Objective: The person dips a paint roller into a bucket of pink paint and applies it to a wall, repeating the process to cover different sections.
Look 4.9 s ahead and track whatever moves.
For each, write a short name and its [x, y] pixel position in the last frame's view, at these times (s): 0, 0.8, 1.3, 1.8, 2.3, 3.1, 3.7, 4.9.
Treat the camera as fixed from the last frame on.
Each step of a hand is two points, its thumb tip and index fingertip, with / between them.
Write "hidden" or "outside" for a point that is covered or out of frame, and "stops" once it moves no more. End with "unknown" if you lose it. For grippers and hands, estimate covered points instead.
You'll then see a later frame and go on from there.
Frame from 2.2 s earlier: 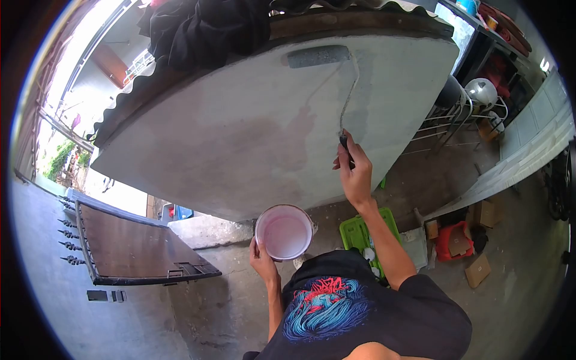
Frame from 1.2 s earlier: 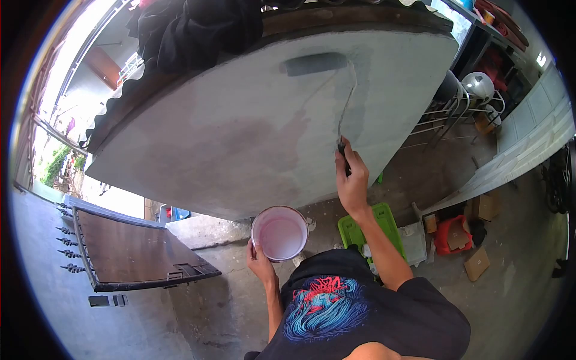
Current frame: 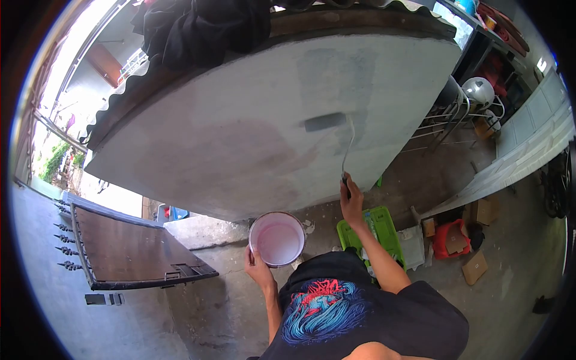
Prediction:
paint roller: [325, 121] [325, 131] [327, 107] [326, 152] [326, 141] [328, 134] [329, 151] [310, 161]
right hand: [343, 184]/[347, 172] [342, 188]/[346, 177] [344, 171]/[342, 162] [343, 198]/[340, 207] [344, 192]/[341, 200] [346, 190]/[340, 197] [345, 198]/[342, 208] [325, 202]/[326, 214]

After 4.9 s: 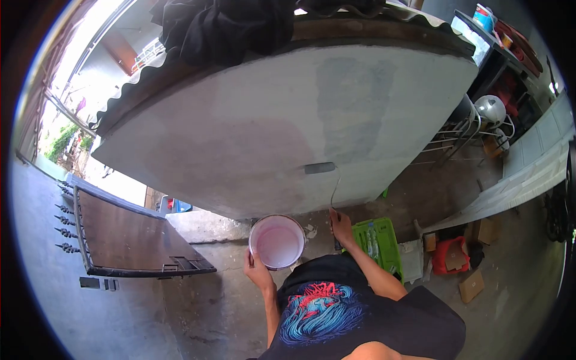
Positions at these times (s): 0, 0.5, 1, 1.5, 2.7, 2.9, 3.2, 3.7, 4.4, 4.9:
paint roller: [320, 167] [314, 128] [320, 163] [310, 129] [303, 67] [306, 101] [306, 105] [300, 102] [289, 100] [293, 135]
small bucket of pink paint: [277, 242] [281, 238] [278, 241] [278, 243] [269, 233] [270, 233] [269, 233] [266, 234] [258, 226] [250, 229]
left hand: [254, 250]/[252, 246] [257, 245]/[255, 242] [255, 249]/[253, 245] [253, 250]/[251, 246] [244, 238]/[243, 234] [245, 238]/[245, 234] [244, 237]/[244, 233] [242, 237]/[243, 233] [235, 227]/[236, 224] [228, 230]/[227, 226]
right hand: [331, 210]/[330, 221] [328, 195]/[326, 205] [330, 210]/[331, 221] [323, 194]/[321, 206] [321, 157]/[316, 169] [320, 177]/[318, 186] [324, 180]/[323, 189] [314, 178]/[314, 188] [299, 177]/[298, 184] [306, 199]/[308, 208]

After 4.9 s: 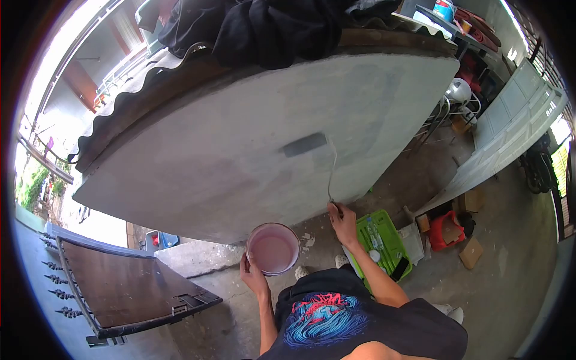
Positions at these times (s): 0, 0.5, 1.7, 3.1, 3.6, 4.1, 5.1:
paint roller: [304, 144] [301, 159] [306, 182] [266, 91] [275, 125] [258, 132] [243, 134]
small bucket of pink paint: [273, 248] [271, 253] [264, 255] [254, 260] [250, 264] [246, 261] [244, 269]
left hand: [251, 256]/[246, 252] [248, 260]/[245, 257] [242, 264]/[238, 260] [232, 268]/[230, 264] [229, 273]/[228, 269] [225, 270]/[224, 267] [224, 281]/[223, 278]
right hand: [330, 205]/[331, 213] [322, 211]/[324, 216] [328, 220]/[330, 232] [300, 175]/[303, 191] [303, 196]/[308, 210] [280, 200]/[286, 212] [279, 199]/[287, 210]

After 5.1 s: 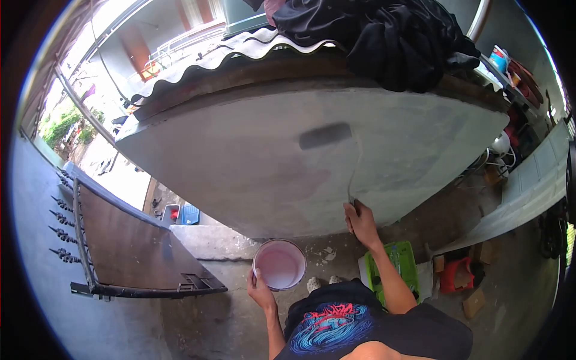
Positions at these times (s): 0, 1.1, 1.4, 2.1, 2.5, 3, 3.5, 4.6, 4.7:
paint roller: [325, 136] [302, 146] [292, 130] [281, 150] [274, 125] [244, 104] [237, 119] [247, 158] [235, 147]
small bucket of pink paint: [279, 265] [243, 260] [239, 262] [226, 262] [228, 259] [227, 255] [225, 256] [214, 262] [214, 262]
left hand: [256, 271]/[254, 268] [220, 264]/[220, 260] [217, 263]/[217, 259] [205, 263]/[205, 260] [206, 259]/[207, 255] [206, 257]/[207, 254] [204, 258]/[205, 255] [195, 266]/[196, 263] [194, 266]/[195, 263]
right hand: [345, 204]/[348, 216] [308, 211]/[310, 225] [308, 200]/[314, 213] [287, 213]/[291, 227] [283, 197]/[292, 207] [264, 182]/[280, 197] [259, 189]/[273, 199] [257, 215]/[268, 221] [249, 207]/[261, 213]

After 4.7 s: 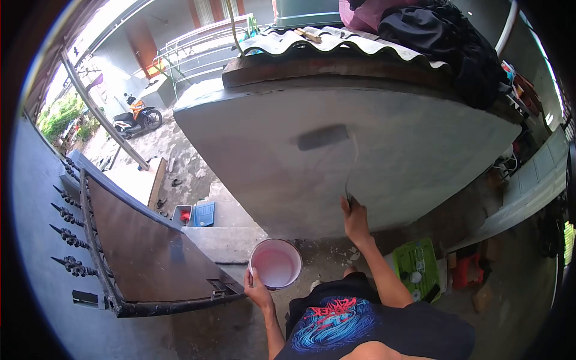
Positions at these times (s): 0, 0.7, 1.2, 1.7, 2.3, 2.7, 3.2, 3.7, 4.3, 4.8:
paint roller: [323, 138] [318, 171] [316, 161] [305, 119] [410, 257] [466, 301] [467, 306] [456, 291] [450, 249] [450, 227]
small bucket of pink paint: [275, 264] [271, 271] [276, 273] [283, 280] [337, 296] [425, 304] [462, 307] [450, 306] [456, 256] [456, 233]
left hand: [253, 270]/[250, 267] [250, 280]/[246, 277] [254, 281]/[252, 278] [261, 289]/[257, 284] [318, 301]/[311, 294] [416, 302]/[410, 294] [459, 302]/[457, 292] [448, 299]/[445, 289] [454, 247]/[451, 239] [454, 221]/[452, 215]
right hand: [341, 198]/[346, 206] [325, 221]/[328, 228] [322, 219]/[324, 233] [320, 190]/[324, 201] [414, 293]/[410, 305] [457, 335]/[455, 337] [466, 345]/[470, 343] [461, 333]/[468, 326] [462, 290]/[467, 284] [460, 272]/[463, 261]

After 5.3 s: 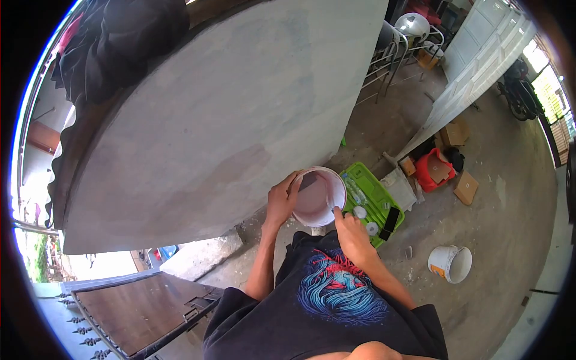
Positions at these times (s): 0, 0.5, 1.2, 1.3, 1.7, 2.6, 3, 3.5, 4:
paint roller: [307, 182] [308, 184] [310, 189] [309, 189] [308, 189] [310, 187] [306, 185] [341, 176] [369, 185]
small bucket of pink paint: [317, 196] [319, 197] [321, 198] [321, 198] [318, 195] [321, 195] [314, 190] [320, 186] [364, 192]
left hand: [299, 181]/[298, 172] [302, 183]/[299, 176] [301, 183]/[299, 176] [301, 183]/[299, 177] [299, 181]/[297, 175] [302, 181]/[300, 173] [293, 179]/[291, 175] [299, 178]/[294, 174] [339, 191]/[331, 185]
right hand: [344, 227]/[339, 209] [345, 228]/[340, 213] [348, 228]/[345, 214] [347, 228]/[344, 214] [348, 229]/[345, 215] [346, 225]/[343, 213] [356, 226]/[352, 211] [386, 229]/[388, 217] [410, 231]/[413, 218]

